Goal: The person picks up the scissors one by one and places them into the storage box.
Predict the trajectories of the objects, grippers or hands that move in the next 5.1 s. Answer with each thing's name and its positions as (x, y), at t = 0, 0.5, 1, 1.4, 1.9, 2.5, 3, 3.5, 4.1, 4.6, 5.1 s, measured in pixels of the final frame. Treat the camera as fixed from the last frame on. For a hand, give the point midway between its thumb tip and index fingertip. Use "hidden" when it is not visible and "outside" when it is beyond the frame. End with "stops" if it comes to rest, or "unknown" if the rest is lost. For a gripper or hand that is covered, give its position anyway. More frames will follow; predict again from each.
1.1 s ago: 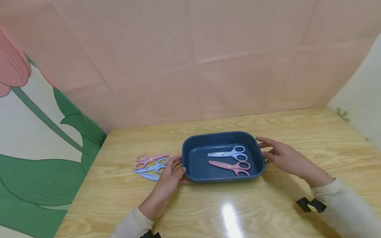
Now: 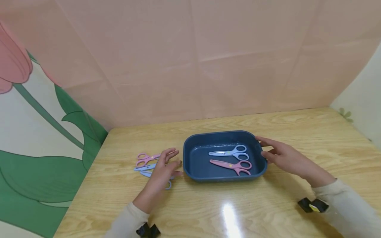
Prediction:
left hand: (185, 155) (164, 144) (159, 146) (152, 150) (149, 158) (150, 161) (149, 162) (148, 162) (148, 157) (151, 154) (150, 153)

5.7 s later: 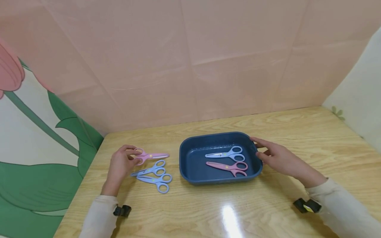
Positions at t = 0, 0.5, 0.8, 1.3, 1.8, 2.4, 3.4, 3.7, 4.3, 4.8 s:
pink scissors: (150, 156) (152, 156) (154, 154) (155, 152) (163, 154) (171, 157) (183, 156) (186, 157) (189, 156) (191, 154)
left hand: (148, 156) (149, 157) (150, 157) (152, 155) (159, 156) (167, 158) (181, 157) (185, 158) (187, 157) (189, 154)

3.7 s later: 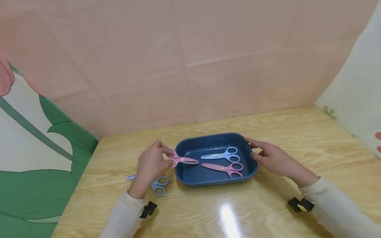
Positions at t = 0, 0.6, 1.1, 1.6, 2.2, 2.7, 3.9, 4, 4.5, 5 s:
pink scissors: (182, 159) (185, 158) (187, 156) (190, 156) (193, 157) (196, 157) (203, 159) stops
left hand: (180, 160) (183, 159) (185, 156) (189, 156) (191, 156) (193, 157) (193, 154) (192, 153) (174, 156) (163, 166)

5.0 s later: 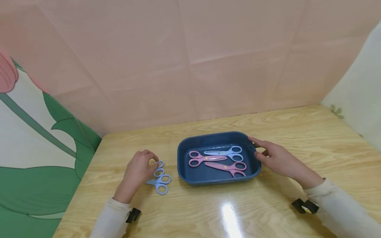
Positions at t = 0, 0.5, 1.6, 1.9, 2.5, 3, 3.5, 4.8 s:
light blue scissors: (156, 169) (155, 169) (158, 154) (159, 155) (158, 154) (157, 154) (156, 153) (156, 151)
left hand: (165, 164) (165, 168) (168, 167) (165, 165) (156, 161) (156, 161) (154, 159) (154, 152)

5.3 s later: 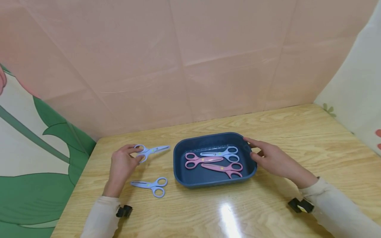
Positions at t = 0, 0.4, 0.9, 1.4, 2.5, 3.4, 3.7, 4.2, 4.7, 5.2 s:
light blue scissors: (152, 151) (153, 149) (152, 146) (154, 145) (165, 146) (181, 153) (186, 164) (188, 165) (192, 165) (197, 167)
left hand: (150, 153) (151, 152) (149, 151) (151, 150) (162, 151) (177, 157) (181, 165) (183, 166) (189, 166) (193, 168)

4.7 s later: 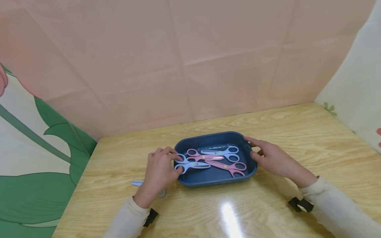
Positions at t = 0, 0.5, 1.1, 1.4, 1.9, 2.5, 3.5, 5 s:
light blue scissors: (193, 165) (197, 167) (203, 169) stops
light blue scissors: (139, 184) (139, 184) (139, 184) (139, 184) (139, 184) (139, 184) (153, 184) (153, 175)
left hand: (189, 165) (193, 167) (198, 167) (194, 163) (173, 163) (167, 187) (165, 188) (157, 185)

